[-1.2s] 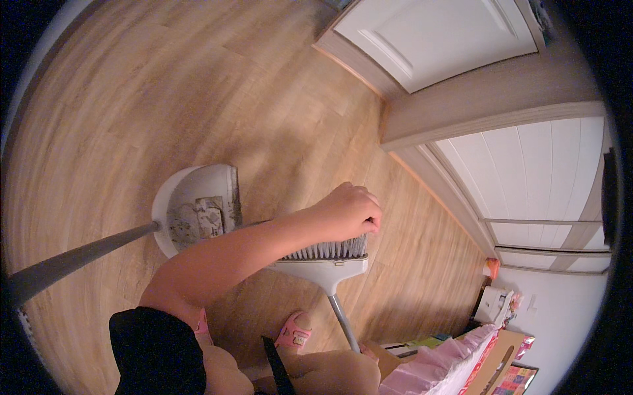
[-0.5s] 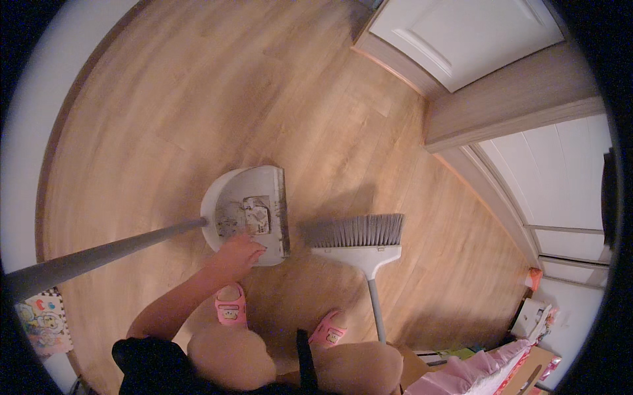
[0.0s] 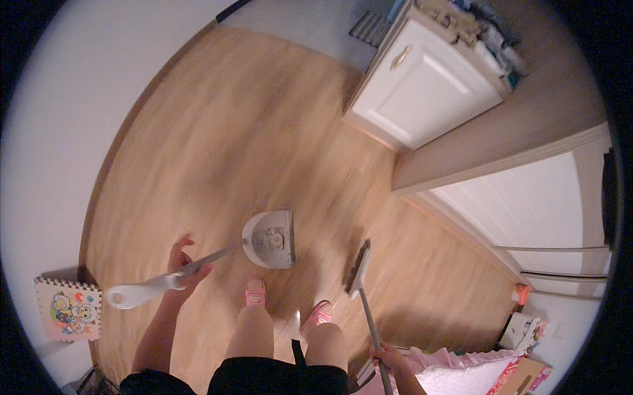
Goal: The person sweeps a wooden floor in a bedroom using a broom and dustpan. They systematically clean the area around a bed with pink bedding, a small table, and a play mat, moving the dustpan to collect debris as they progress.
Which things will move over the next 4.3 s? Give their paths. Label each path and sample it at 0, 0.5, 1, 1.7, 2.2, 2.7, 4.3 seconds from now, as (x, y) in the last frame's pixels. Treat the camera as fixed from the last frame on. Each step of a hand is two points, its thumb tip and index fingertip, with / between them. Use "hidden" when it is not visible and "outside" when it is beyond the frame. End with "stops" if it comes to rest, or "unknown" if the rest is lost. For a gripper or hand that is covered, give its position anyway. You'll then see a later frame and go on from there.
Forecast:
grey long-handled broom: (360, 276) (369, 284) (357, 218) (276, 18) outside outside outside
grey long-handled dustpan: (267, 240) (148, 214) (100, 164) (150, 19) outside outside outside
left hand: (210, 267)/(195, 245) (130, 274)/(136, 276) (69, 265)/(77, 273) (83, 119)/(89, 125) (125, 28)/(129, 32) (144, 5)/(146, 9) outside
right hand: (371, 352)/(372, 348) (383, 354)/(385, 359) (381, 290)/(379, 295) (320, 42)/(321, 43) outside outside outside

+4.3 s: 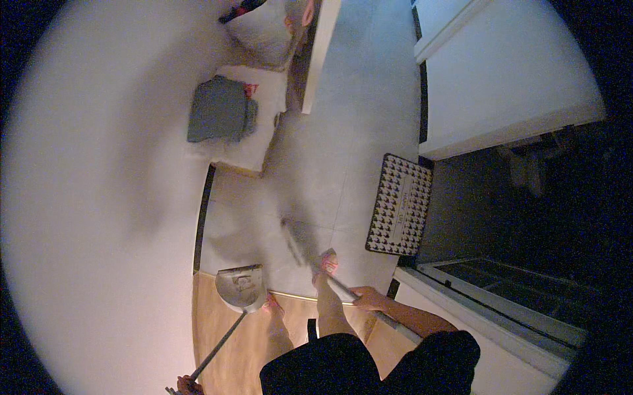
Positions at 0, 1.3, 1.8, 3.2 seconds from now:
grey long-handled broom: (298, 247) (359, 106) (392, 76) (408, 52)
grey long-handled dustpan: (241, 290) (345, 155) (363, 113) (375, 31)
left hand: (198, 378)/(193, 376) (273, 229)/(268, 225) (329, 153)/(320, 148) (366, 24)/(363, 28)
right hand: (356, 300)/(351, 288) (401, 162)/(397, 153) (418, 115)/(414, 111) (414, 69)/(412, 70)

